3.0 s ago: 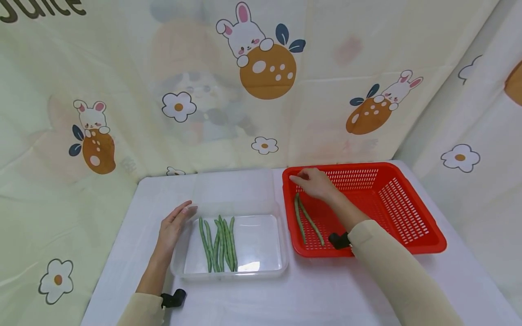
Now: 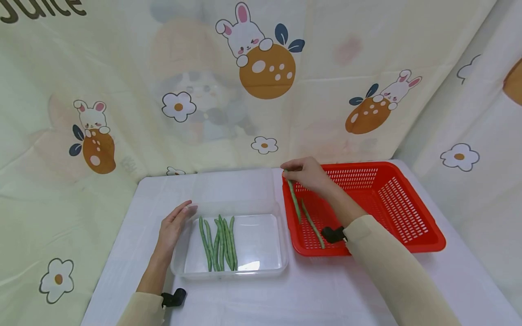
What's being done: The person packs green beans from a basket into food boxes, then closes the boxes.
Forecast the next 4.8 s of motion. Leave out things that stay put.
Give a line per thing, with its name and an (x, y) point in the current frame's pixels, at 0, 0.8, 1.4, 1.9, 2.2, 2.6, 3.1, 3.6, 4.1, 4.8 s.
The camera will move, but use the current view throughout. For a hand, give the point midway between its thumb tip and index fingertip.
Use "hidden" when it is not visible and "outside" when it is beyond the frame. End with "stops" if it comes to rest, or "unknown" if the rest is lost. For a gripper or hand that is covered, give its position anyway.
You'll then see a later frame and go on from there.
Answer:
green bean: (294, 198) (266, 208) (250, 211) (243, 216) (239, 219) (235, 226) (231, 231) (233, 238) (235, 242) (236, 243)
right hand: (290, 171) (261, 178) (246, 185) (239, 189) (235, 192) (232, 199) (226, 204) (227, 211) (231, 217) (221, 217)

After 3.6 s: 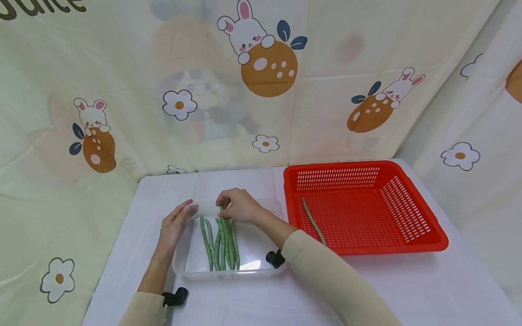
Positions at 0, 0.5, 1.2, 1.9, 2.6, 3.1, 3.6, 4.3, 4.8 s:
right hand: (228, 210) (232, 216) (222, 216) (231, 188) (257, 173) (275, 171) (293, 171) (304, 194) (307, 201)

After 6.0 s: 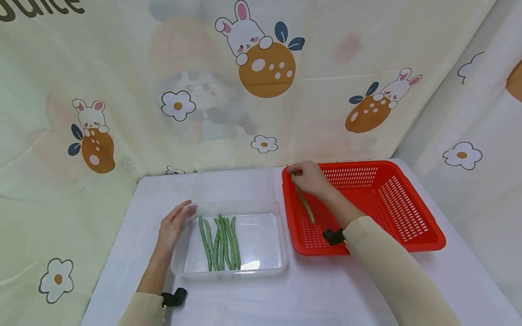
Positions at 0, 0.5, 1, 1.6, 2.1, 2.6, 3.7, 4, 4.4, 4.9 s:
green bean: (303, 199) (283, 198) (262, 203) (244, 210) (239, 216) (233, 226) (240, 237) stops
left hand: (199, 202) (200, 202) (200, 202) (200, 202) (199, 202) (200, 202) (200, 202) (200, 203) (201, 196) (204, 178)
right hand: (297, 173) (279, 170) (259, 174) (244, 182) (237, 190) (234, 199) (238, 212) (236, 194) (258, 160) (264, 169)

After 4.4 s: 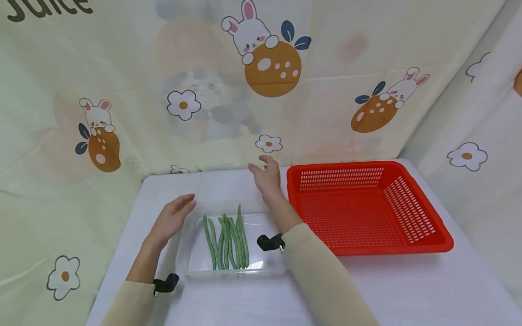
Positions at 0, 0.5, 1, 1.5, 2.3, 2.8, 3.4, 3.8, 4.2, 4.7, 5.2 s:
translucent plastic lid: (234, 187) (234, 187) (234, 187) (234, 187) (234, 187) (233, 186) (230, 182) (220, 169) (211, 154) (208, 144) (219, 176)
left hand: (206, 196) (209, 177) (210, 171) (216, 184) (210, 180) (208, 180) (205, 182) (197, 174) (179, 158) (175, 152) (202, 183)
right hand: (262, 160) (269, 169) (266, 174) (270, 174) (272, 172) (272, 172) (272, 170) (265, 158) (261, 134) (273, 127) (265, 138)

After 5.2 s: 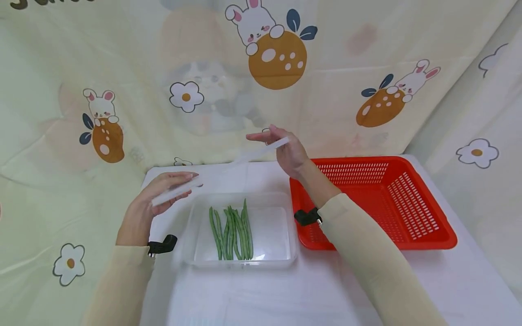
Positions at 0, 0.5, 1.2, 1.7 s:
translucent plastic lid: (222, 169) (231, 209) (237, 222) (237, 224)
left hand: (204, 176) (207, 177) (214, 186) (214, 189)
right hand: (268, 131) (261, 165) (266, 183) (267, 187)

